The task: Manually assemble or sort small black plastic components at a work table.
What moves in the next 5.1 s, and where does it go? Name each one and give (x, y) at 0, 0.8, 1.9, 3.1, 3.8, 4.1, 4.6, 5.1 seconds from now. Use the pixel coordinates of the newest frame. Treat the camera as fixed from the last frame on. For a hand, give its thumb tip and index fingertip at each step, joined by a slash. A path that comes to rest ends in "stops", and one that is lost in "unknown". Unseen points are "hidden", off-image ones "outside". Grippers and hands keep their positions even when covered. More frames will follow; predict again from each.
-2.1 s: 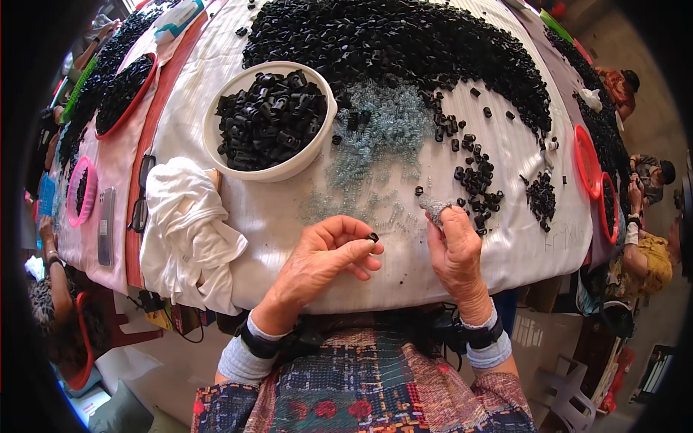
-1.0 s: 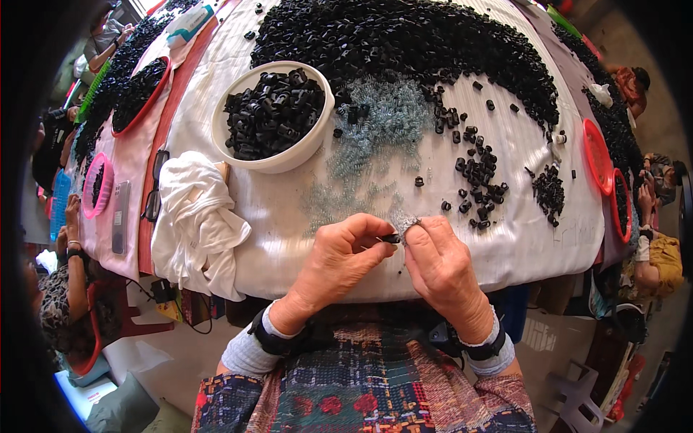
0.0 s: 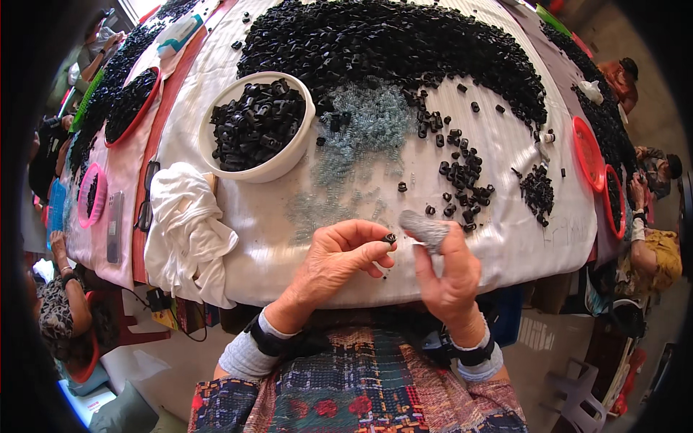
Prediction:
small black plastic cap: (430, 210) (430, 210) (393, 230) (392, 239) hidden hidden hidden hidden
right hand: (420, 252)/(421, 234) (453, 219)/(453, 205) (402, 240)/(410, 223) (398, 255)/(405, 235) (381, 255)/(396, 238) (384, 254)/(399, 240) stops

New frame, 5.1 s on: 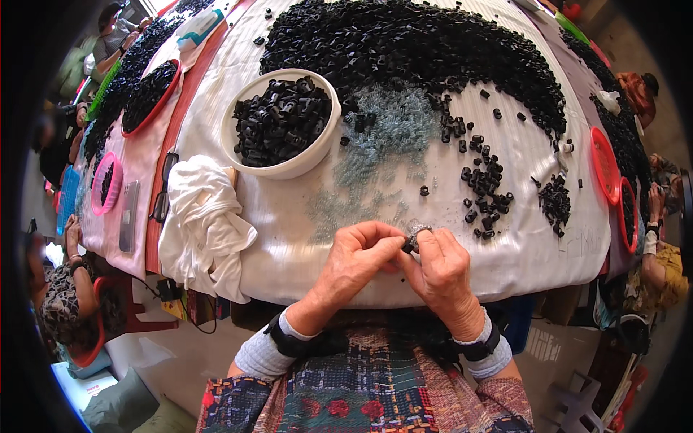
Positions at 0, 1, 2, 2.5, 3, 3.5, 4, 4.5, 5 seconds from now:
small black plastic housing: (408, 246) (410, 255) (292, 119) hidden hidden hidden hidden hidden hidden
tiny translucent blue plastic part: hidden hidden hidden hidden (411, 230) (416, 227) (413, 209) (418, 217) (421, 219)
left hand: (400, 241)/(404, 239) (387, 235)/(400, 245) (269, 128)/(296, 127) (352, 200)/(364, 195) (406, 238)/(407, 221) (409, 228)/(410, 226) (413, 213)/(409, 229) (415, 216)/(412, 221) (416, 222)/(413, 220)
right hand: (404, 254)/(417, 239) (401, 261)/(420, 250) (431, 219)/(425, 195) (435, 221)/(431, 204) (422, 235)/(430, 208) (422, 234)/(431, 207) (429, 229)/(438, 209) stops

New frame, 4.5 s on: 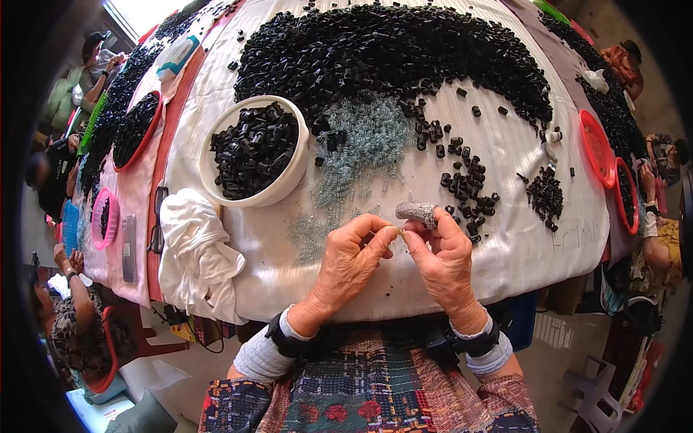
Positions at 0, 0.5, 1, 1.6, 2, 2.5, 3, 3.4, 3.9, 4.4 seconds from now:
small black plastic housing: hidden hidden hidden hidden hidden hidden (382, 256) (389, 257) (396, 258) (388, 252)
left hand: (394, 230)/(393, 234) (396, 235)/(394, 233) (397, 233)/(394, 233) (388, 214)/(387, 212) (392, 241)/(390, 232) (390, 276)/(392, 268) (377, 263)/(379, 254) (385, 265)/(388, 254) (393, 268)/(393, 253) (385, 262)/(388, 251)
right hand: (405, 234)/(411, 214) (408, 236)/(413, 217) (407, 239)/(414, 215) (458, 241)/(469, 230) (471, 246)/(486, 230) (395, 290)/(397, 276) (442, 235)/(438, 221) (413, 251)/(417, 234) (411, 263)/(413, 251) (439, 233)/(438, 217)

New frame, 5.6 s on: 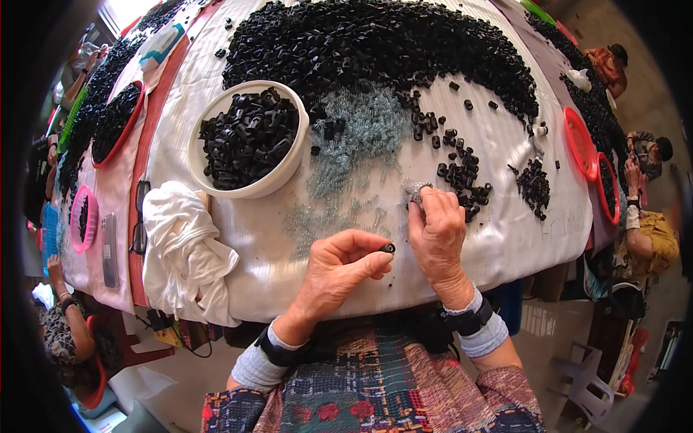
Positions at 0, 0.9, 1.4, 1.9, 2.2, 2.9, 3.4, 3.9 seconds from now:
left hand: (387, 258)/(386, 246) (387, 253)/(387, 241) (387, 253)/(386, 243) (390, 252)/(389, 242) (384, 246)/(383, 241) (380, 245)/(383, 241) (363, 235)/(376, 236) (369, 235)/(380, 239)
right hand: (415, 208)/(419, 193) (405, 245)/(413, 229) (404, 248)/(411, 239) (407, 250)/(409, 235) (398, 256)/(407, 236) (382, 256)/(394, 236) (377, 252)/(393, 241) (381, 251)/(398, 234)

